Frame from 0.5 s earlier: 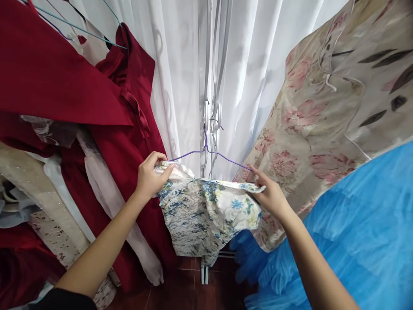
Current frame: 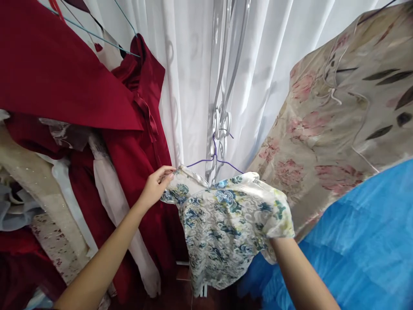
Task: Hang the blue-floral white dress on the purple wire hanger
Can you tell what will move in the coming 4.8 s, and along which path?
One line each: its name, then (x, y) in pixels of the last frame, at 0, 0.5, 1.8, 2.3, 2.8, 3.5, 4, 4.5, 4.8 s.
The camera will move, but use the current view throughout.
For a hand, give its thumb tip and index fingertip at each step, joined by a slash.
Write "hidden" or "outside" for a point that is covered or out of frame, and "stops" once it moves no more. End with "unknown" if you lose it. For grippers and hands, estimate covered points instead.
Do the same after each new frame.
blue-floral white dress: (219, 224) (214, 228) hidden hidden (200, 228) (209, 219) (215, 237) (216, 223) (214, 216)
purple wire hanger: (215, 168) (215, 168) hidden hidden (227, 171) stops
left hand: (174, 174)/(177, 170) (160, 187)/(162, 191) unknown

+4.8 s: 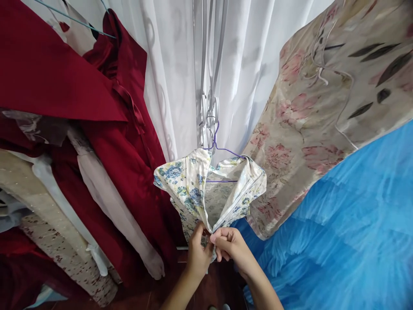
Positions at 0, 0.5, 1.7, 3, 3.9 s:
blue-floral white dress: (206, 202) (208, 203) (213, 211) (249, 241) (201, 192)
left hand: (214, 234)/(212, 234) (220, 245)/(221, 248) (164, 183)/(162, 185) (210, 239)/(195, 247) (154, 156)/(161, 154)
right hand: (210, 233)/(213, 244) (216, 164)/(216, 174) (209, 201)/(215, 210) (269, 186)/(273, 189) (236, 159)/(230, 154)

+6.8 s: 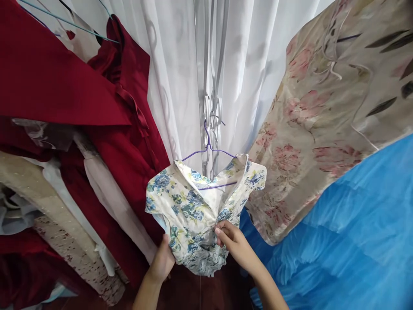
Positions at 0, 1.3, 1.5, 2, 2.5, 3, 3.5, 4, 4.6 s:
blue-floral white dress: (201, 220) (210, 207) (206, 204) (200, 209) (210, 198) (217, 236) (242, 268) (239, 225) (200, 207)
right hand: (217, 229)/(216, 233) (213, 201)/(211, 215) (208, 168)/(207, 184) (211, 170)/(205, 180) (211, 202)/(211, 214) (213, 254)/(213, 239) (248, 254)/(249, 251) (254, 157)/(253, 157) (242, 162)/(234, 157)

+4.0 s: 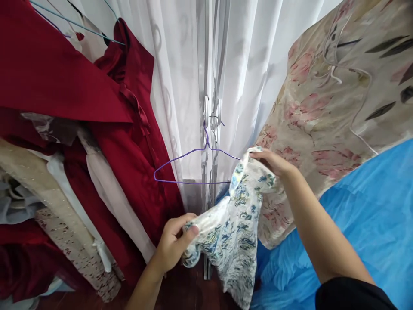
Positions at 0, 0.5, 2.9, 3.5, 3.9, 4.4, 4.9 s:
blue-floral white dress: (234, 224) (197, 205) (213, 229) (196, 216) (196, 217) (198, 224) (203, 209)
purple wire hanger: (206, 161) (206, 161) (228, 158) (205, 160) (210, 158) stops
left hand: (196, 227)/(197, 232) (147, 170)/(153, 169) (159, 214)/(179, 206) (180, 242)/(179, 234) (189, 250)/(185, 239) (186, 254)/(171, 241) (208, 247)/(205, 253)
right hand: (252, 158)/(251, 158) (239, 162)/(232, 158) (281, 180)/(276, 182) (273, 209)/(275, 203) (208, 232)/(208, 244) (213, 242)/(215, 253) (207, 251)/(207, 261)

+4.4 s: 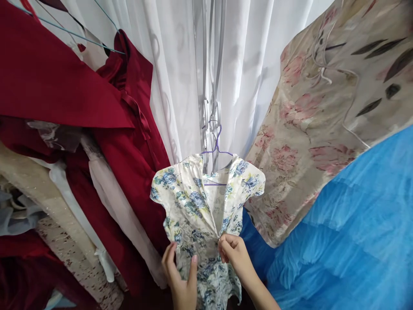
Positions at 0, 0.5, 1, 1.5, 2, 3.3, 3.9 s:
blue-floral white dress: (203, 224) (207, 209) (213, 206) (211, 205) (204, 193) (261, 262) (216, 221)
left hand: (193, 255)/(177, 242) (214, 246)/(211, 252) (229, 253)/(226, 258) (205, 189)/(207, 179) (154, 151)/(157, 154) (227, 263)/(219, 267) (177, 207)/(176, 209)
right hand: (219, 241)/(221, 252) (213, 250)/(214, 260) (224, 176)/(220, 184) (226, 177)/(223, 185) (217, 198)/(215, 205) (270, 232)/(282, 237) (245, 165)/(239, 160)

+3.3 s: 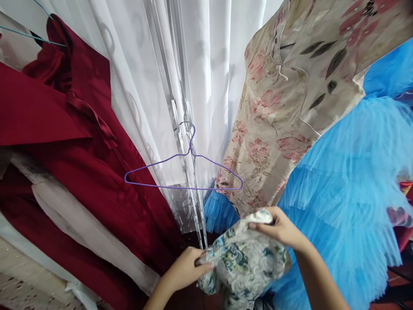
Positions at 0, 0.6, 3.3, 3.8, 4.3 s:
blue-floral white dress: (245, 258) (198, 229) hidden (191, 243) (191, 220)
purple wire hanger: (188, 168) (188, 168) hidden (187, 172) (174, 164)
left hand: (215, 267)/(208, 272) (156, 222)/(155, 224) unknown
right hand: (250, 227)/(261, 230) (221, 166)/(216, 161) (223, 246)/(219, 250) (238, 270)/(234, 276) (200, 220)/(204, 218)

